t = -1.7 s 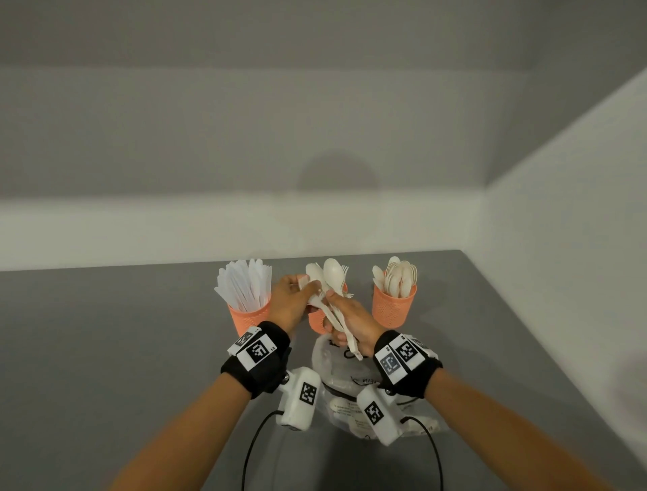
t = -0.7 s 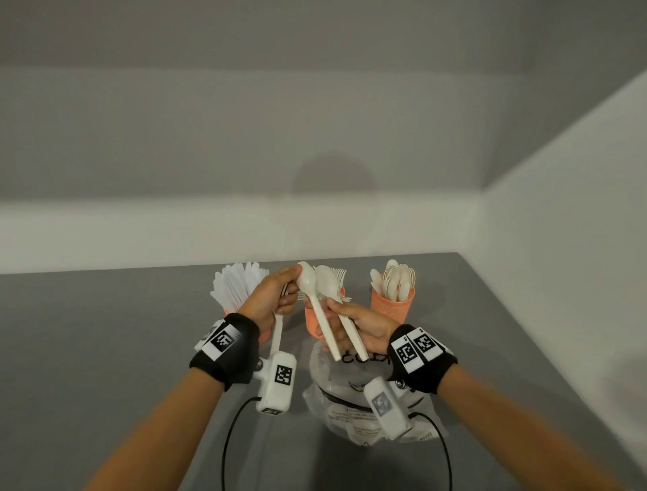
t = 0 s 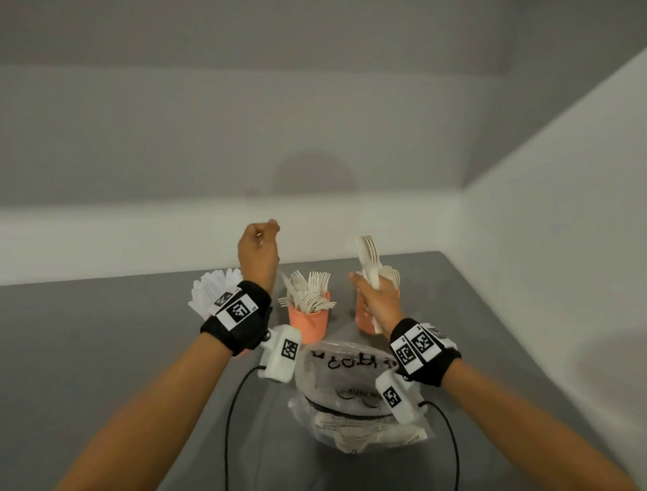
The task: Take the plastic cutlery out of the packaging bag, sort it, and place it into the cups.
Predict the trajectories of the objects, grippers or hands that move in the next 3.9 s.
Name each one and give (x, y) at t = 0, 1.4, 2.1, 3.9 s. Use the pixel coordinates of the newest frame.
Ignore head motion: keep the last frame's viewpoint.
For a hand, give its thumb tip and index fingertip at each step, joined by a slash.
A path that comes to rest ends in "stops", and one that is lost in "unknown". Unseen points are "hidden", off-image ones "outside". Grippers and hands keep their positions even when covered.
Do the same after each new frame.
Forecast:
bunch of white plastic spoons: (372, 278) (386, 278) hidden hidden
left hand: (270, 219)/(277, 228) (311, 245)/(317, 253) (324, 275)/(311, 262) (324, 386)/(325, 353)
right hand: (352, 272)/(361, 288) (379, 273)/(385, 268) (354, 281)/(365, 265) (369, 417)/(367, 407)

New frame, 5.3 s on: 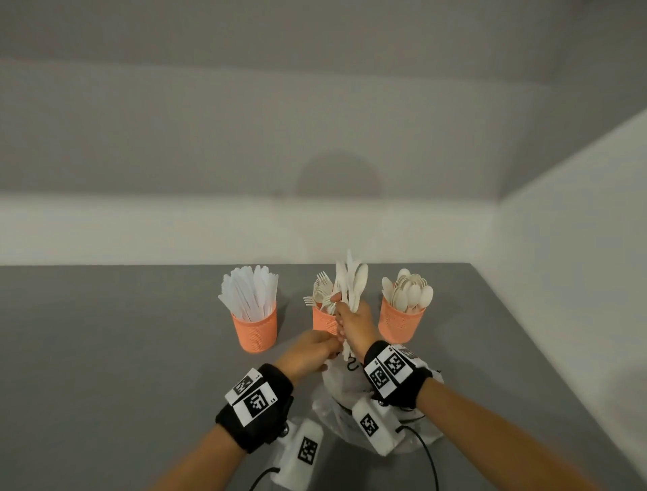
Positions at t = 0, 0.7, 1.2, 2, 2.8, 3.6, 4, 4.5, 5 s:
bunch of mixed white plastic cutlery: (350, 299) (332, 321) (323, 326) (325, 323) (343, 319) (346, 302) (437, 269) (445, 273) hidden
white plastic fork: hidden hidden hidden hidden (277, 287) (327, 289) (313, 295) (312, 258) hidden
left hand: (340, 341)/(346, 344) (304, 281)/(306, 289) (215, 232)/(210, 216) (294, 284)/(292, 282) (289, 267)/(292, 276) (337, 291)/(333, 289) (306, 265)/(313, 261) (296, 232)/(303, 229) (317, 257)/(326, 245)
right hand: (338, 306)/(333, 302) (312, 325)/(307, 331) (312, 314)/(306, 331) (315, 300)/(302, 319) (339, 305)/(330, 319) (340, 308)/(337, 284) (435, 269)/(438, 253) (436, 279)/(441, 263) (417, 293)/(425, 271)

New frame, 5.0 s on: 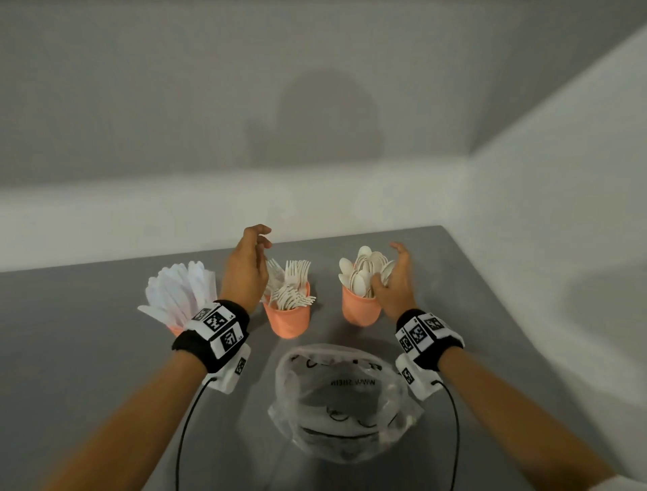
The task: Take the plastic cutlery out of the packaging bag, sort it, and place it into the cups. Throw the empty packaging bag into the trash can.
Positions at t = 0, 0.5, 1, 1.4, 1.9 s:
left hand: (254, 248)/(264, 232) (287, 272)/(285, 260) (286, 271)/(278, 262) (318, 281)/(293, 257) (282, 265)/(255, 237)
right hand: (377, 276)/(386, 248) (351, 259)/(359, 250) (342, 264)/(352, 252) (336, 270)/(351, 249) (332, 263)/(336, 249)

